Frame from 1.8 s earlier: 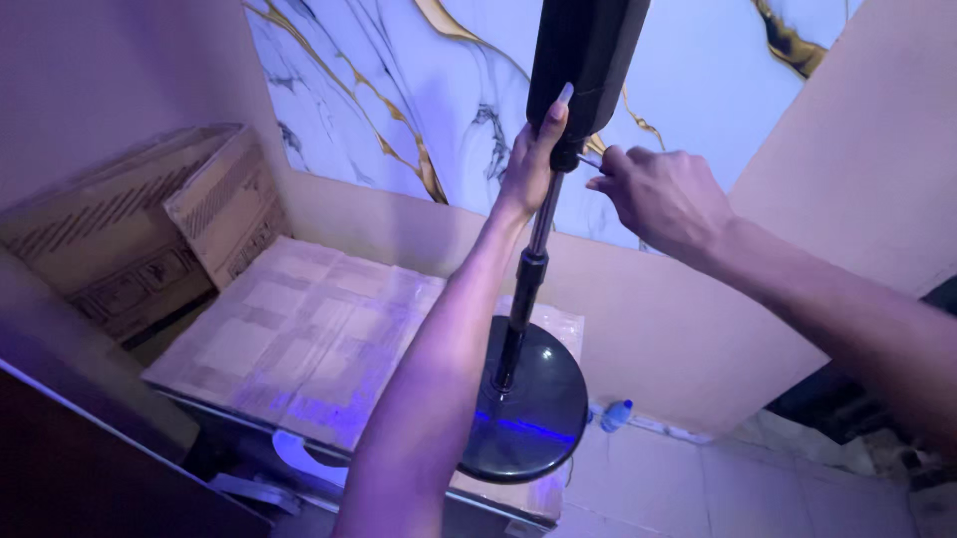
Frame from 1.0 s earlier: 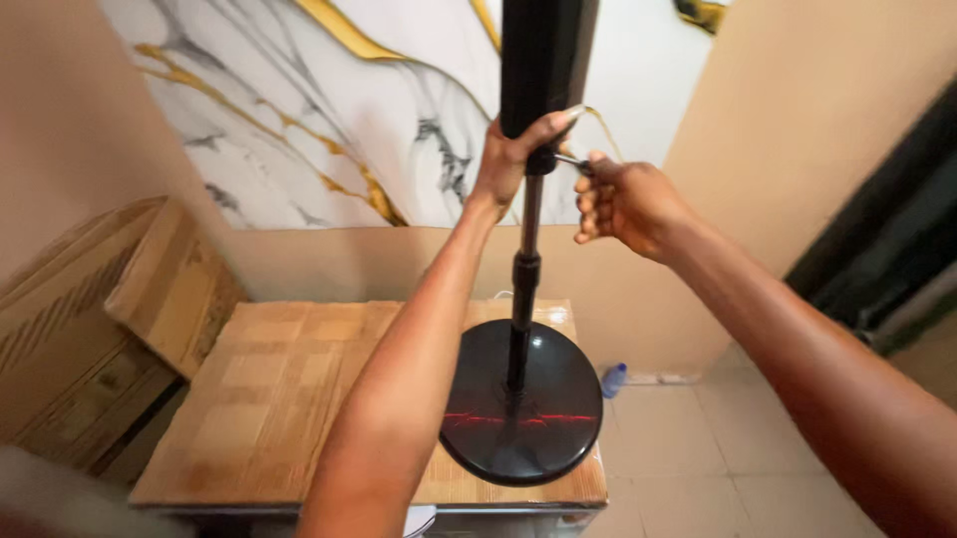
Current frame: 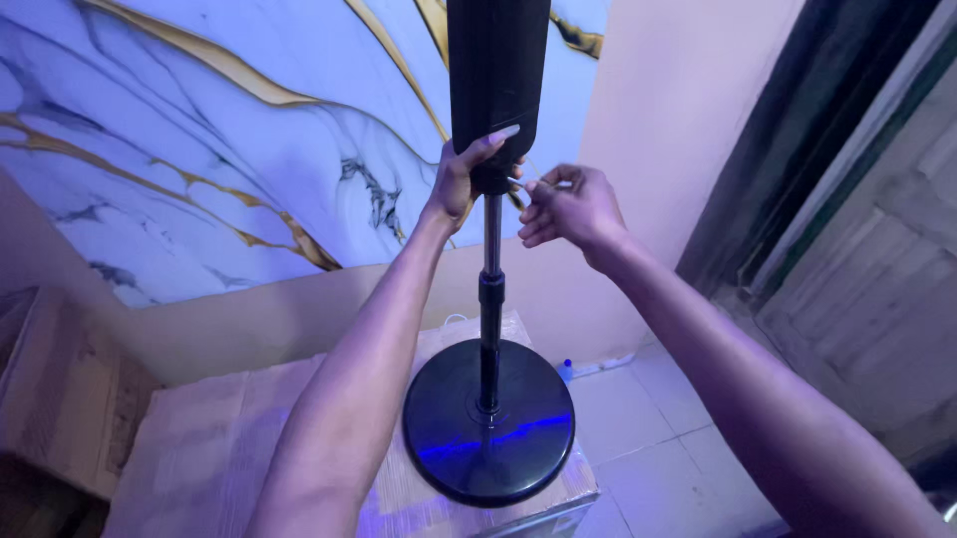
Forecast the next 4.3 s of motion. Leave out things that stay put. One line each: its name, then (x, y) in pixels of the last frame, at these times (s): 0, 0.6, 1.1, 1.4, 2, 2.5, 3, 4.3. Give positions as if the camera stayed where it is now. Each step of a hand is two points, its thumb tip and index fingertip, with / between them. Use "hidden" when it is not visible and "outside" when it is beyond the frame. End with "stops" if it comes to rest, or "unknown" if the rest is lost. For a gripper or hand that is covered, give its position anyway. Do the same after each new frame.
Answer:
black oblong fan body housing: (498, 75) (513, 48) (467, 39) (465, 30) (467, 51) (449, 59) (427, 46) (384, 35)
fan stand with round black base and metal pole: (490, 344) (490, 344) (490, 344) (492, 342) (480, 341) (482, 346) (519, 388) (475, 338)
screw with black knob: (526, 185) (530, 146) (513, 138) (512, 133) (510, 152) (500, 135) (481, 121) (433, 98)
left hand: (496, 137)/(515, 129) (502, 74)/(531, 85) (461, 70)/(497, 67) (458, 60)/(497, 66) (459, 84)/(497, 95) (437, 70)/(473, 60) (413, 48)/(460, 42) (359, 31)/(423, 43)
right hand: (531, 183)/(534, 195) (524, 153)/(531, 148) (516, 164)/(527, 151) (492, 221)/(479, 205) (473, 211)/(490, 191) (484, 199)/(483, 190) (495, 184)/(494, 176) (460, 164)/(484, 165)

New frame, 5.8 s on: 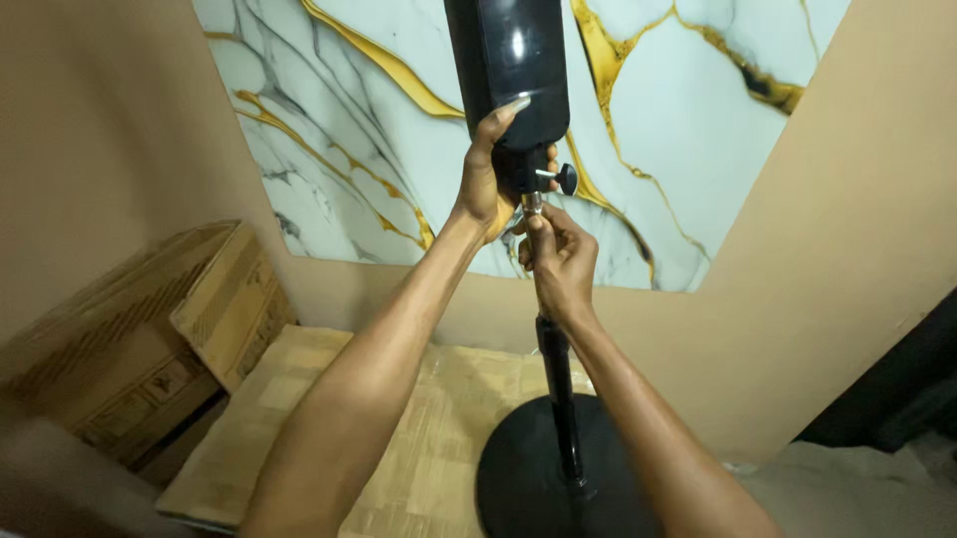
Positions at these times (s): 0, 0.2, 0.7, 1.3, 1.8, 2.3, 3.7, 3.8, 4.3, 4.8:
black oblong fan body housing: (510, 69) (521, 70) (549, 71) (504, 74) (513, 84) (545, 80) outside hidden hidden hidden
fan stand with round black base and metal pole: (561, 396) (545, 393) (502, 399) (511, 409) (539, 415) stops
screw with black knob: (561, 178) (573, 177) (592, 181) (580, 171) (589, 172) (652, 216) hidden hidden hidden hidden
left hand: (503, 111)/(545, 114) (518, 108)/(554, 115) (550, 112)/(560, 112) (522, 115)/(533, 97) (535, 83)/(553, 129) (578, 92)/(596, 81) unknown
right hand: (533, 216)/(521, 203) (533, 215)/(520, 210) (538, 234)/(532, 225) (556, 260)/(567, 237) (615, 164)/(584, 150) (664, 244)/(649, 215) unknown

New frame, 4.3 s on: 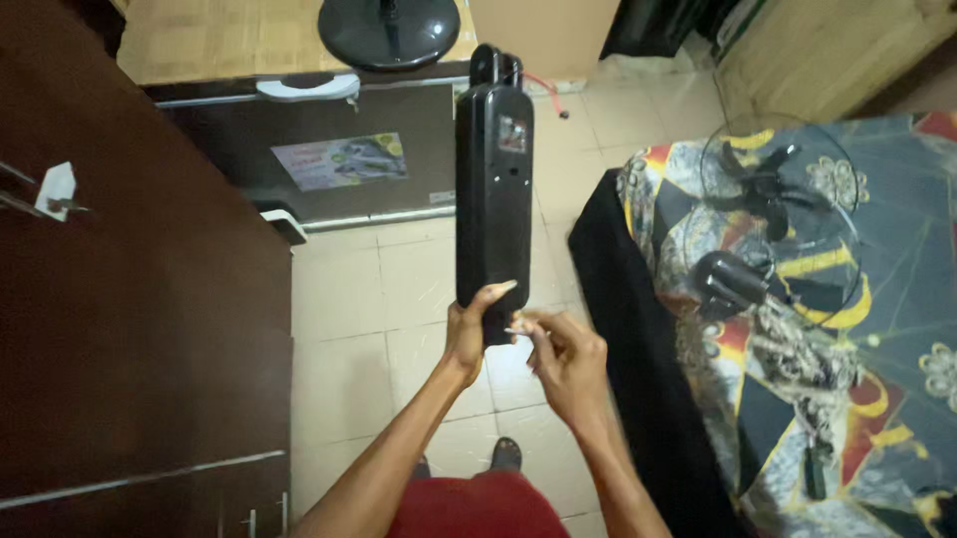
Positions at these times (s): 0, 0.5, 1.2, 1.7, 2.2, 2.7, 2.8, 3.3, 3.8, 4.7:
black oblong fan body housing: (495, 191) (449, 231) (392, 182) (387, 122) (396, 80) (392, 54) (390, 50) outside outside outside
screw with black knob: (526, 332) (473, 386) (431, 321) (451, 255) (462, 200) (468, 161) (464, 154) (411, 90) outside outside
left hand: (495, 288)/(514, 286) (449, 331)/(472, 326) (405, 276)/(428, 272) (412, 214)/(430, 216) (426, 166)/(440, 172) (430, 135)/(442, 141) (428, 129)/(440, 132) (381, 62)/(395, 72) outside outside
right hand: (528, 326)/(522, 317) (471, 395)/(474, 371) (434, 325)/(426, 302) (448, 266)/(448, 256) (466, 203)/(463, 199) (473, 164)/(469, 153) (473, 158)/(466, 148) (415, 82)/(408, 82) outside outside

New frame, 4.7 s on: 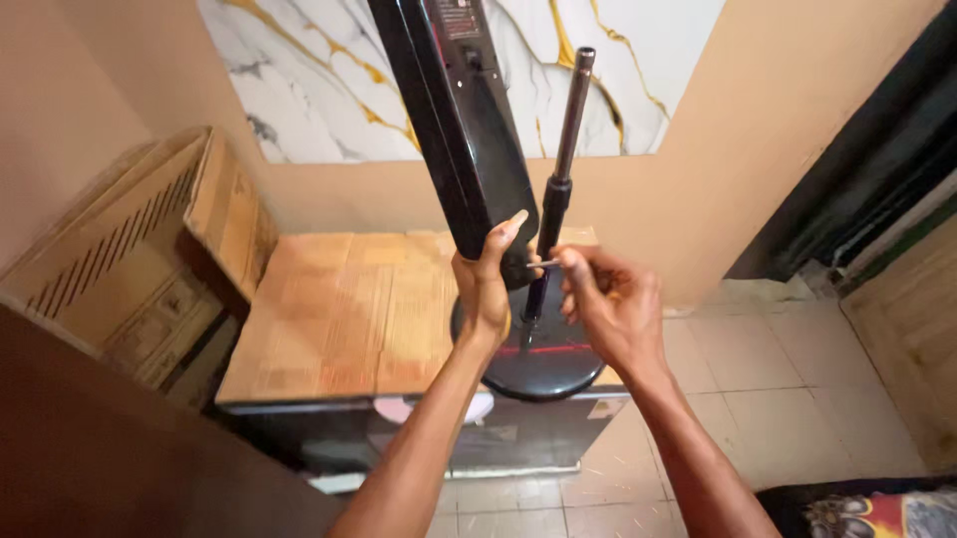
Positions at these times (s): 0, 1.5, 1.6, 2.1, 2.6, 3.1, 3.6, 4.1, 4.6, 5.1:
black oblong fan body housing: (461, 120) outside outside outside outside outside outside outside outside (509, 9)
fan stand with round black base and metal pole: (546, 247) (546, 247) (546, 247) (546, 247) (546, 247) (542, 261) (545, 255) (528, 249) (524, 251) (520, 247)
screw with black knob: (553, 263) (594, 80) (589, 74) (596, 73) (607, 82) (601, 122) (595, 104) (590, 100) (586, 105) (574, 120)
left hand: (505, 224)/(522, 214) outside/(563, 11) outside/(564, 9) outside/(561, 0) outside/(564, 11) outside/(545, 0) outside outside outside (482, 53)/(520, 62)
right hand: (566, 257)/(557, 255) (595, 88)/(602, 80) (592, 79)/(600, 77) (599, 75)/(603, 61) (626, 77)/(610, 90) (582, 88)/(573, 79) (568, 84)/(576, 84) (566, 81)/(563, 81) (552, 88)/(572, 86) (558, 87)/(570, 85)

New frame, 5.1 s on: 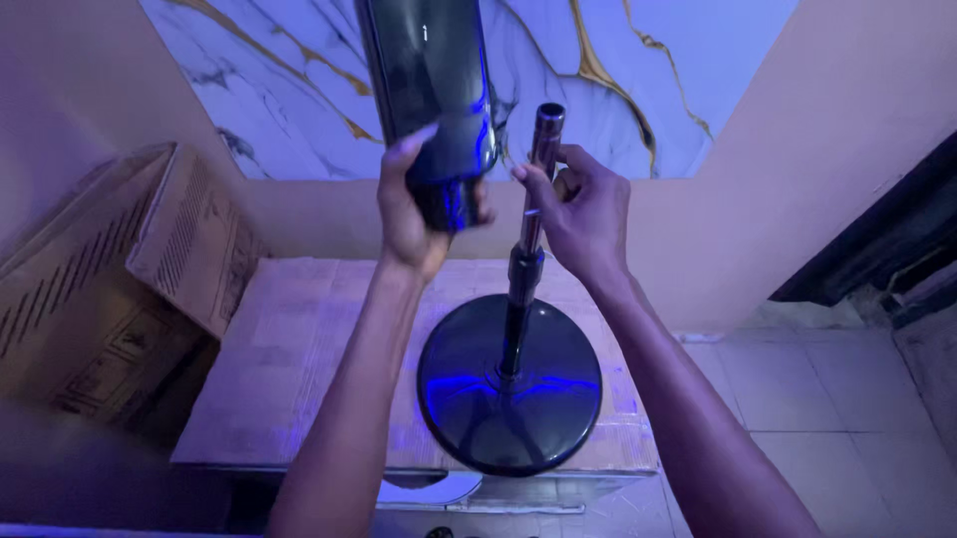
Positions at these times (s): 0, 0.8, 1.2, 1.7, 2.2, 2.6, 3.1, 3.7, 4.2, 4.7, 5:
black oblong fan body housing: (429, 90) (365, 388) (385, 383) (350, 374) stops
fan stand with round black base and metal pole: (517, 314) (517, 314) (517, 314) (517, 314) (515, 320) (530, 319) (531, 318) (525, 308) (523, 312) (523, 341) (605, 445)
screw with black knob: (547, 206) (411, 409) (416, 406) (525, 311) (643, 191) (630, 151) (605, 146) (571, 135) (574, 135) (639, 174) (773, 314)
left hand: (407, 139)/(467, 139) (330, 423)/(370, 445) (351, 424)/(370, 428) (409, 276)/(402, 254) (547, 115)/(547, 106) (520, 83)/(568, 96) (542, 82)/(590, 123) (528, 75)/(575, 127) (526, 83)/(572, 131) (558, 102)/(602, 137) (594, 88)/(688, 132)
right hand: (523, 168)/(542, 159) (401, 405)/(400, 399) (408, 404)/(404, 395) (529, 317)/(527, 310) (652, 202)/(656, 170) (633, 151)/(640, 136) (605, 149)/(619, 147) (576, 148)/(591, 155) (590, 144)/(585, 163) (641, 187)/(614, 208) (770, 334)/(712, 325)

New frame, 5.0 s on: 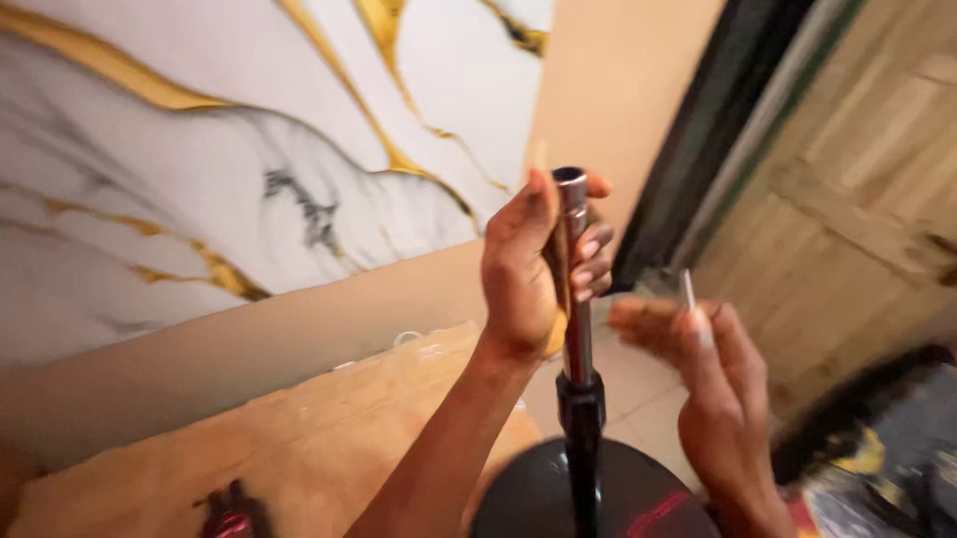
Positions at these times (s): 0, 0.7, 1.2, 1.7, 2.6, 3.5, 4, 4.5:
fan stand with round black base and metal pole: (583, 456) outside outside hidden hidden hidden hidden hidden
screw with black knob: (689, 296) outside outside hidden hidden hidden hidden hidden
left hand: (529, 172)/(602, 189) (942, 286)/outside outside unknown
right hand: (696, 310)/(652, 319) outside outside unknown

